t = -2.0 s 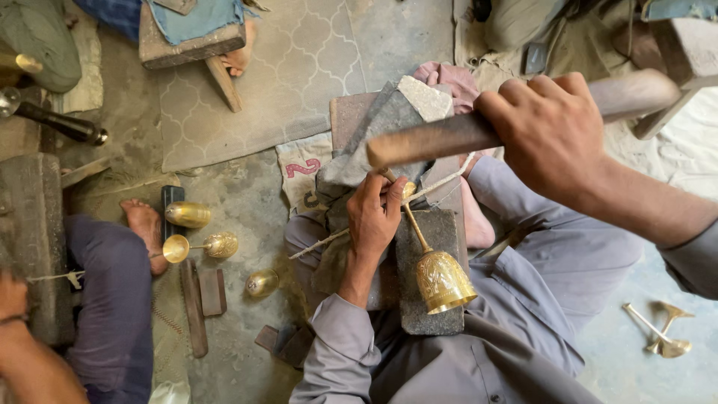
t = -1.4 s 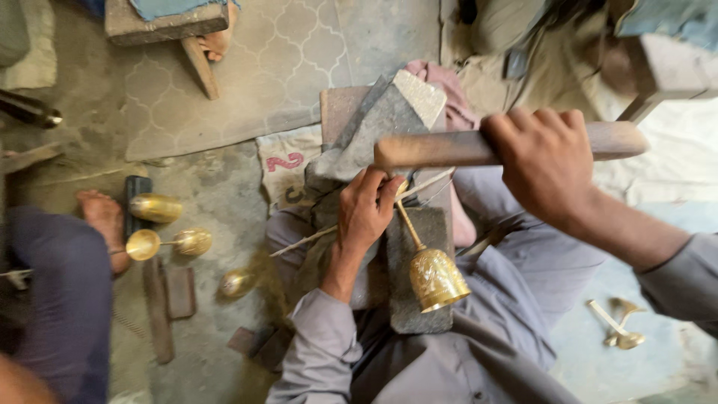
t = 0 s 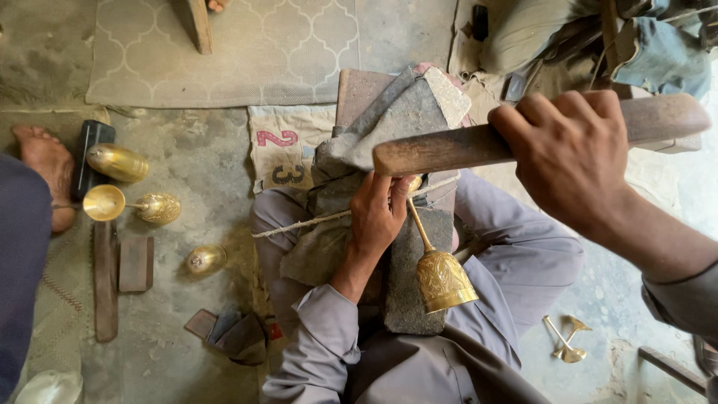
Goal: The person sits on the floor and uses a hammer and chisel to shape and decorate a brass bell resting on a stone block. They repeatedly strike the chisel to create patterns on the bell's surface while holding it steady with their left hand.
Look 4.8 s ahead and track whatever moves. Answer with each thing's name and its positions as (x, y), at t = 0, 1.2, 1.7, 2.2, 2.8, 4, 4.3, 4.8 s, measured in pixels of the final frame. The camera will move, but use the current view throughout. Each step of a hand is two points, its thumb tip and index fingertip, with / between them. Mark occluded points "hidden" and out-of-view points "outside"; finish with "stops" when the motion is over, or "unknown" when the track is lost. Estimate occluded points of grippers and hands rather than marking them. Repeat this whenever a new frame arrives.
wooden mallet stick: (541, 135) (516, 130) (520, 136) (545, 169) (553, 178) (514, 153) (515, 89) (537, 77)
left hand: (410, 178)/(401, 163) (416, 179)/(405, 167) (422, 177)/(412, 169) (425, 183)/(422, 163) (426, 183)/(424, 172) (408, 182)/(399, 172) stops
right hand: (506, 132)/(503, 117) (515, 131)/(527, 118) (533, 137)/(540, 130) (540, 155)/(548, 148) (543, 167)/(543, 151) (507, 153)/(476, 122) (502, 146)/(494, 100) (503, 125)/(508, 92)

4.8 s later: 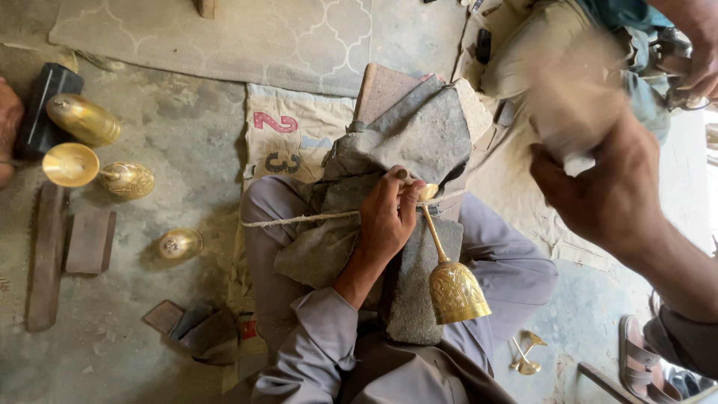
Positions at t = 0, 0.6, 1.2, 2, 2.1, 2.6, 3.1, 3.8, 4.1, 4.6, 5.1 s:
wooden mallet stick: (574, 101) (559, 140) (532, 140) (554, 184) (554, 202) (481, 265) (522, 242) (577, 152) (575, 144) (571, 139) (562, 148)
small metal chisel: (404, 180) (407, 177) (409, 176) (387, 185) (384, 186) (369, 192) (420, 152) (428, 156) (432, 157) stops
engraved brass bell-shaped goblet: (453, 278) (453, 278) (453, 278) (453, 278) (453, 278) (444, 262) stops
left hand: (419, 187)/(408, 173) (425, 184)/(414, 175) (423, 182)/(414, 174) (421, 184)/(417, 174) (415, 184)/(414, 172) (387, 197)/(374, 183) (432, 167)/(426, 147) (440, 165)/(433, 152) (442, 166)/(429, 158) (442, 167)/(434, 149) (442, 168)/(433, 150)
right hand: (532, 141)/(543, 110) (539, 139)/(527, 112) (537, 146)/(533, 121) (550, 180)/(539, 157) (539, 208)/(535, 186) (455, 295)/(454, 274) (503, 264)/(507, 226) (565, 150)/(574, 123) (561, 146)/(571, 129) (557, 135)/(561, 128) (551, 157)/(555, 135)

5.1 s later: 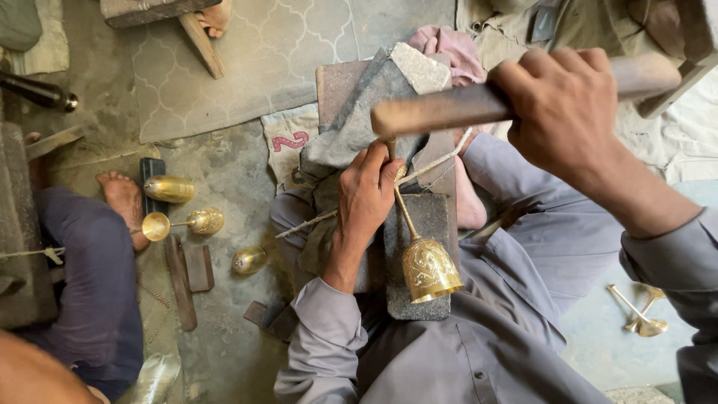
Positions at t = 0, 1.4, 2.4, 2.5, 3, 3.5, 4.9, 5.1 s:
wooden mallet stick: (525, 97) (472, 115) (473, 97) (512, 101) (478, 99) (475, 107) (421, 85) (441, 44)
small metal chisel: (392, 151) hidden (376, 151) (381, 156) (381, 147) (364, 172) (372, 165) (374, 164)
left hand: (402, 158)/(387, 144) (382, 169)/(371, 157) (385, 159)/(373, 147) (389, 157)/(378, 149) (389, 158)/(377, 137) (379, 174)/(370, 166) (385, 169)/(373, 159) (387, 169)/(376, 158)
right hand: (519, 110)/(506, 86) (465, 108)/(445, 93) (496, 86)/(482, 77) (508, 94)/(492, 80) (501, 99)/(488, 86) (493, 94)/(477, 81) (433, 100)/(425, 67) (438, 104)/(422, 66)

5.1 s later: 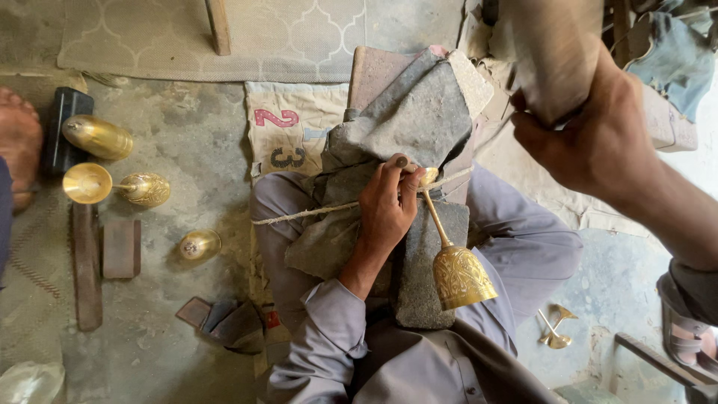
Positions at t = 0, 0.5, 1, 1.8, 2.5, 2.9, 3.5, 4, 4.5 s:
wooden mallet stick: (555, 62) (528, 85) (529, 117) (503, 255) (566, 182) (581, 178) (579, 157) (565, 164) (553, 159)
small metal chisel: (407, 165) (409, 163) (409, 162) (362, 189) (459, 151) (458, 149) (458, 146) (447, 151) (464, 142)
engraved brass bell-shaped goblet: (457, 264) (457, 264) (457, 264) (466, 257) (478, 250) stops
left hand: (421, 173)/(411, 159) (425, 171)/(416, 166) (425, 171)/(417, 165) (386, 198)/(371, 188) (462, 163)/(463, 138) (450, 161)/(447, 146) (458, 156)/(463, 134) (452, 156)/(454, 134) (463, 156)/(466, 132)
right hand: (525, 119)/(528, 77) (538, 102)/(531, 73) (528, 110)/(529, 97) (482, 293)/(489, 266) (562, 226)/(581, 166) (570, 188)/(578, 143) (574, 179)/(600, 131) (559, 177)/(570, 137) (550, 180)/(564, 142)

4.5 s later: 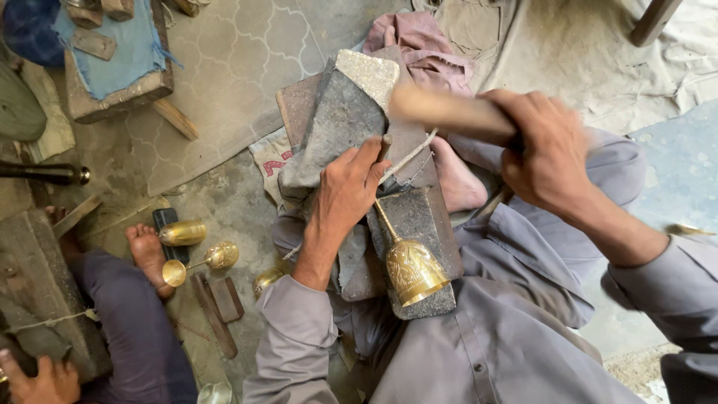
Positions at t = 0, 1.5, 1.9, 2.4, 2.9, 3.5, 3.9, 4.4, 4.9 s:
wooden mallet stick: (491, 121) (487, 120) (478, 110) (488, 109) (480, 87) (515, 116) (469, 126) (481, 113) (489, 84)
small metal chisel: (384, 149) hidden (373, 158) (376, 159) (378, 155) (335, 156) (346, 158) (359, 160) (372, 163)
left hand: (389, 163)/(381, 140) (380, 169)/(372, 148) (378, 166)/(370, 148) (383, 163)/(374, 145) (384, 164)/(374, 143) (353, 159)/(345, 151) (371, 173)/(357, 165) (375, 168)/(363, 163) (379, 171)/(368, 155)
right hand: (505, 142)/(488, 101) (479, 126)/(481, 109) (486, 135)/(479, 104) (487, 123)/(480, 97) (494, 113)/(490, 91) (515, 123)/(499, 93) (452, 140)/(454, 88) (460, 121)/(454, 87) (483, 109)/(461, 87)

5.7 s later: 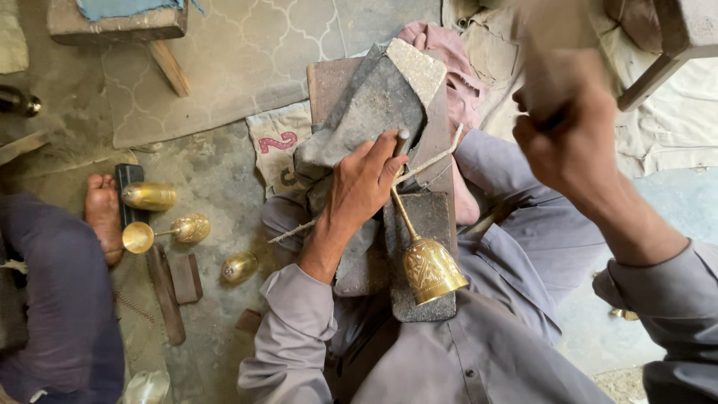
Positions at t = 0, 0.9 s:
wooden mallet stick: (555, 73) (555, 133)
right hand: (517, 107)/(524, 78) (549, 132)/(532, 113)

